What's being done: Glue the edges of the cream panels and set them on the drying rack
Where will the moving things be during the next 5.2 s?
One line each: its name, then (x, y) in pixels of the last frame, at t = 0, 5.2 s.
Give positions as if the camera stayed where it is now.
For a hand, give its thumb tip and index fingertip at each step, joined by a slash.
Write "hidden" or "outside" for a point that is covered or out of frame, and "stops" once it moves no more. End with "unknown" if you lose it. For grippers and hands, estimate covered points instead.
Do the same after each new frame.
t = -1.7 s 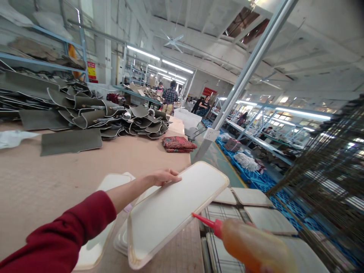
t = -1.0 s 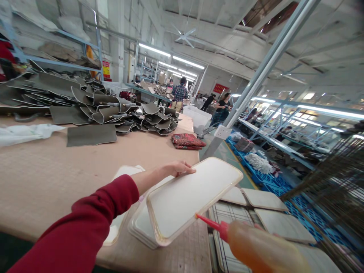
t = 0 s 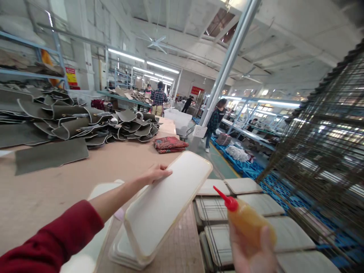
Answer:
glue squeeze bottle with red nozzle: (250, 224) (283, 232)
cream rounded rectangular panel: (168, 203) (193, 188)
left hand: (176, 173)/(174, 176) (193, 170)/(197, 170)
right hand: (264, 224)/(253, 216) (287, 236)/(284, 230)

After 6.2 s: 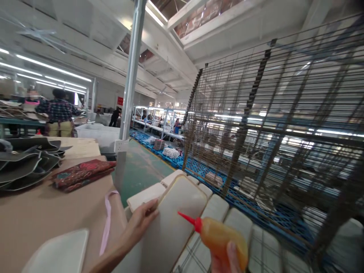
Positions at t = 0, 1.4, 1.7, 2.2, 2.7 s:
glue squeeze bottle with red nozzle: (222, 240) (262, 251) (258, 244) (247, 249) (266, 259)
cream rounded rectangular panel: (169, 230) (205, 229) (202, 225) (200, 221) (203, 226)
left hand: (163, 211)/(164, 209) (205, 222)/(205, 217) (201, 214)/(206, 214) (202, 214)/(205, 213) (200, 204)/(201, 205)
right hand: (227, 239)/(229, 235) (275, 250)/(266, 249) (270, 243)/(263, 244) (256, 246)/(250, 248) (275, 254)/(273, 258)

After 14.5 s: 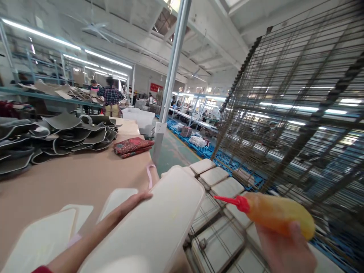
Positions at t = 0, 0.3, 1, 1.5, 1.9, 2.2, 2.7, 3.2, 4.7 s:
glue squeeze bottle with red nozzle: (276, 215) (291, 213) (282, 218) (281, 227) (282, 227) (283, 231) (281, 236) (289, 250) (282, 250)
cream rounded rectangular panel: (149, 227) (160, 239) outside outside outside outside outside outside (150, 246)
left hand: (154, 194)/(162, 196) (156, 207)/(163, 213) (161, 267)/(179, 258) (167, 263)/(182, 259) (164, 263)/(179, 257) (159, 256)/(177, 249) (155, 241)/(172, 235) (153, 230)/(169, 221) (154, 211)/(162, 196)
right hand: (293, 214)/(278, 199) (317, 218)/(295, 194) (312, 223)/(268, 189) (311, 232)/(265, 193) (311, 233)/(264, 191) (309, 238)/(268, 195) (304, 242)/(271, 205) (318, 263)/(281, 227) (292, 260)/(283, 238)

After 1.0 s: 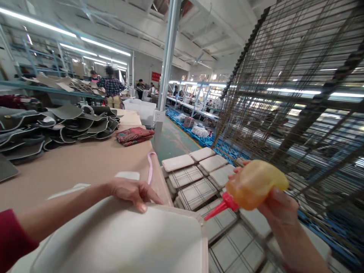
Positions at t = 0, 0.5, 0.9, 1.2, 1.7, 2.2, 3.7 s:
glue squeeze bottle with red nozzle: (254, 186) (251, 191) (252, 192) (253, 196) (254, 202) (255, 208) (254, 212)
cream rounded rectangular panel: (125, 243) (125, 246) (125, 241) (124, 239) (124, 238) (128, 234) (144, 211)
left hand: (147, 218)/(165, 216) (151, 215)/(166, 216) (149, 214)/(164, 214) (146, 211)/(164, 209) (144, 202)/(160, 200) (144, 196)/(159, 192) (148, 184)/(156, 175)
right hand: (274, 185)/(248, 164) (271, 192)/(244, 167) (271, 193)/(244, 166) (270, 197)/(247, 169) (271, 204)/(251, 179) (275, 216)/(252, 193) (260, 219)/(257, 203)

